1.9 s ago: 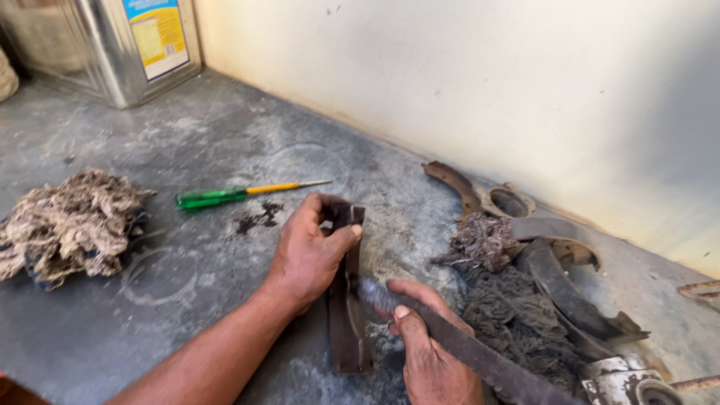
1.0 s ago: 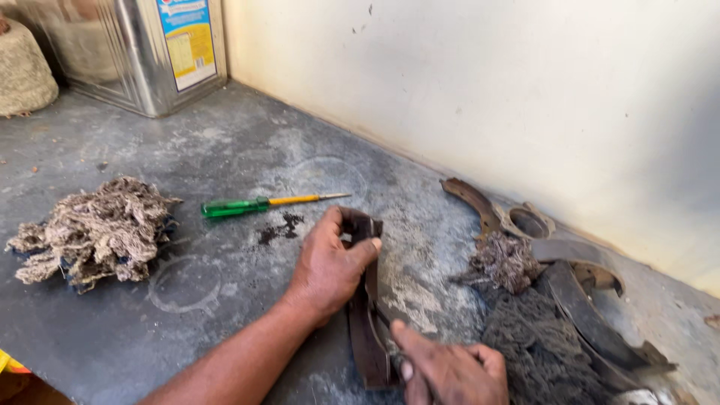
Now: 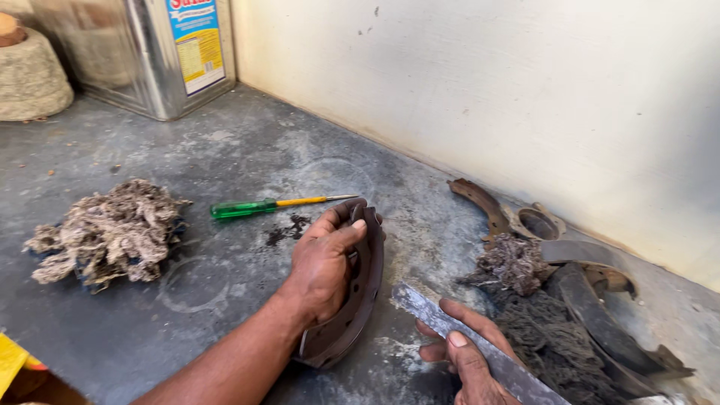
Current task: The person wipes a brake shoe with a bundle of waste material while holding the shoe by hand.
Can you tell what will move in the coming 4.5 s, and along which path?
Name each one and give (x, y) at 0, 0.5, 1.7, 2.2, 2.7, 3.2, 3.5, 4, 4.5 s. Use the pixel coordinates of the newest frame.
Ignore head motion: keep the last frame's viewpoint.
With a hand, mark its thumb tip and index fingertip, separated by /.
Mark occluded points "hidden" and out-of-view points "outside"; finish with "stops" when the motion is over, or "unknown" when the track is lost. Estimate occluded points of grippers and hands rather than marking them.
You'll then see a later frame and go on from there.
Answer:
dark curved brake shoe: (362, 290) (360, 289) (358, 297) (361, 313) stops
long flat metal blade: (475, 347) (457, 339) (466, 350) (462, 344) (466, 364) (491, 374) (466, 375) (420, 364) (406, 360)
left hand: (361, 224)/(365, 208) (353, 227)/(355, 204) (365, 231)/(357, 206) (395, 237)/(398, 228) (395, 238)/(397, 227) (395, 237)/(396, 226) stops
right hand: (459, 324)/(455, 311) (441, 324)/(440, 303) (450, 346)/(449, 316) (430, 316)/(426, 288) (419, 334)/(409, 314) (425, 332)/(417, 313) (419, 333)/(416, 312) (405, 354)/(404, 319) (403, 359)/(397, 321)

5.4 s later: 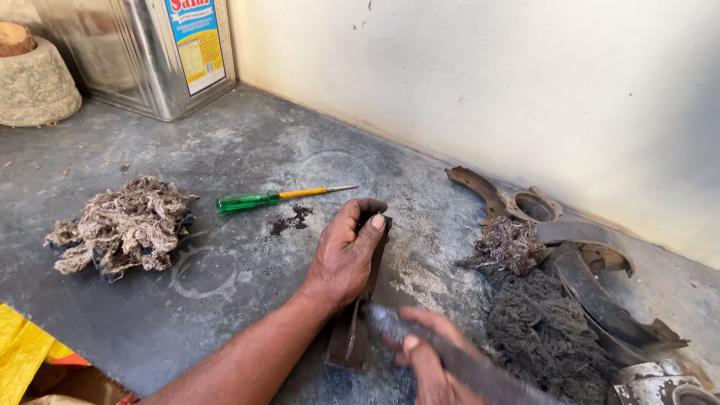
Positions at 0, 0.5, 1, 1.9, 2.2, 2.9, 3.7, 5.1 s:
dark curved brake shoe: (361, 299) (360, 301) (357, 301) (355, 297) (357, 295) (339, 284) (352, 302) (366, 316)
long flat metal blade: (459, 359) (447, 364) (434, 366) (499, 369) (449, 367) (481, 346) (532, 341) (480, 359)
left hand: (380, 219)/(383, 207) (376, 216)/(376, 206) (376, 215)/(375, 204) (368, 206)/(365, 190) (394, 222)/(363, 186) (344, 208)/(322, 186) (323, 215)/(321, 245) (354, 210)/(363, 231)
right hand: (410, 331)/(405, 306) (410, 342)/(404, 325) (412, 350)/(403, 333) (447, 348)/(438, 324) (414, 344)/(412, 320) (464, 332)/(468, 317) (510, 317)/(510, 297) (458, 353)/(457, 341)

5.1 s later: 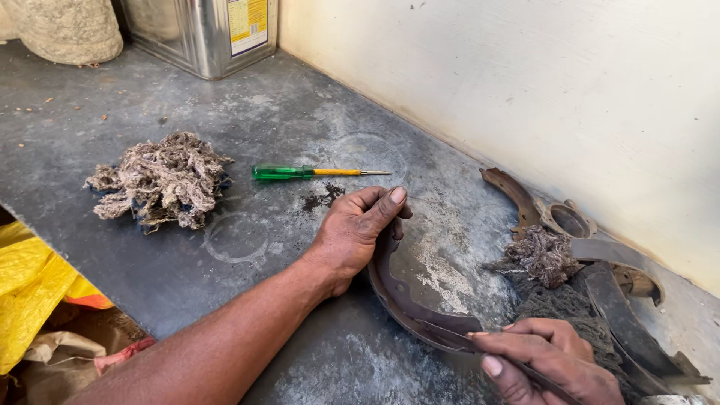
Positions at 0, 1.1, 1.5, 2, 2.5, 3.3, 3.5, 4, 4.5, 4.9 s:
dark curved brake shoe: (398, 301) (397, 293) (398, 290) (399, 289) (399, 287) (418, 286) (411, 289) stops
long flat metal blade: (506, 360) (472, 345) (479, 343) (461, 347) (446, 339) (452, 342) (476, 336) (462, 335) (452, 329) (457, 333)
left hand: (401, 195)/(405, 218) (399, 195)/(402, 221) (399, 193)/(398, 221) (401, 199)/(401, 213) (398, 195)/(399, 223) (403, 211)/(400, 221) stops
right hand: (485, 351)/(484, 339) (456, 340)/(454, 318) (463, 337)/(461, 319) (438, 343)/(438, 315) (429, 338)/(427, 313) (437, 343)/(436, 319) (464, 341)/(460, 318) (453, 335)/(451, 313) (435, 329)/(428, 312) (443, 331)/(435, 315)

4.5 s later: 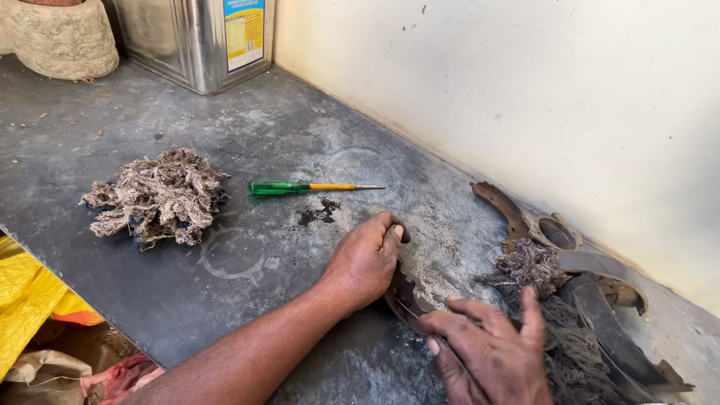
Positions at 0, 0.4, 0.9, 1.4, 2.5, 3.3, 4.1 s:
dark curved brake shoe: (407, 304) (407, 304) (409, 304) (418, 309) (452, 287) (429, 283) (408, 264)
long flat metal blade: (448, 345) (453, 349) (498, 352) (499, 353) (536, 358) (512, 359) (497, 345)
left hand: (397, 232)/(395, 240) (397, 230)/(395, 236) (398, 225)/(392, 232) (416, 240)/(406, 260) (411, 282)/(394, 289) (430, 307)/(391, 316) (382, 221)/(367, 221)
right hand: (431, 345)/(424, 329) (439, 347)/(431, 330) (486, 351)/(480, 334) (480, 351)/(474, 330) (505, 336)/(507, 316) (453, 324)/(471, 314) (498, 347)/(493, 327)

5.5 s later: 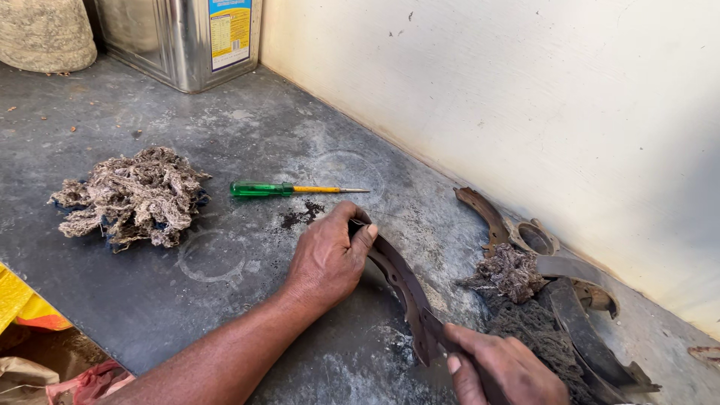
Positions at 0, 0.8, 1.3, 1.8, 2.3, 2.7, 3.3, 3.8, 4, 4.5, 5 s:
long flat metal blade: (467, 358) (495, 373) (480, 365) (469, 357) (466, 359) (468, 363) (452, 380) (445, 372) (442, 375) (451, 370) (439, 374)
left hand: (374, 226)/(361, 223) (362, 216)/(349, 212) (366, 218)/(355, 215) (368, 221)/(356, 216) (365, 224)/(354, 218) (369, 226)/(357, 221) (371, 227)/(359, 222) (371, 227)/(359, 221) (374, 227)/(361, 221) (374, 237)/(365, 228) (378, 232)/(367, 222)
right hand: (452, 356)/(454, 332) (488, 364)/(483, 343) (466, 353)/(465, 334) (457, 344)/(456, 322) (449, 348)/(450, 325) (457, 343)/(458, 319) (450, 384)/(439, 356) (441, 380)/(425, 356) (439, 384)/(424, 357) (441, 376)/(428, 349) (438, 391)/(425, 363)

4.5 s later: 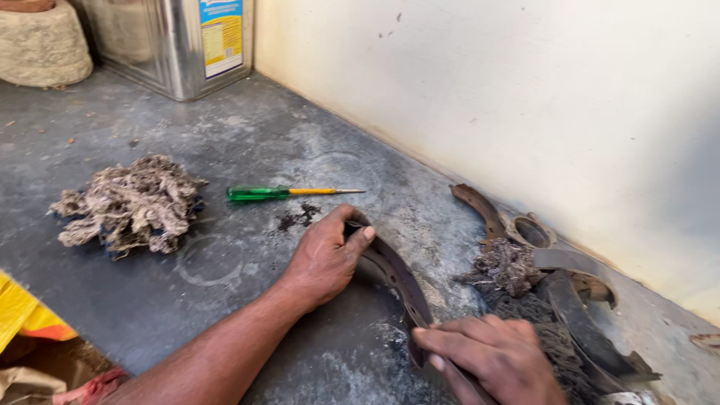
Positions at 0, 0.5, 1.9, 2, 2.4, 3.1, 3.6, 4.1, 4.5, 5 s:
dark curved brake shoe: (399, 275) (404, 274) (399, 282) (401, 280) (406, 282) (402, 290) (402, 292) (404, 292) (402, 292) (402, 283)
long flat metal blade: (450, 360) (438, 365) (441, 361) (444, 360) (448, 360) (444, 354) (450, 339) (448, 330) (452, 337) (464, 349)
left hand: (372, 231)/(362, 223) (375, 226)/(364, 216) (373, 234)/(363, 223) (371, 233)/(362, 226) (379, 235)/(373, 231) (380, 240)/(374, 239) (380, 241)/(373, 241) (383, 242)/(376, 239) (382, 239)/(374, 233) (377, 236)/(369, 231)
right hand: (440, 367)/(427, 340) (437, 381)/(425, 354) (436, 366)/(423, 340) (443, 362)/(426, 344) (445, 370)/(427, 346) (442, 362)/(425, 343) (444, 342)/(439, 318) (438, 328)/(437, 303) (442, 337)/(444, 311) (452, 350)/(452, 326)

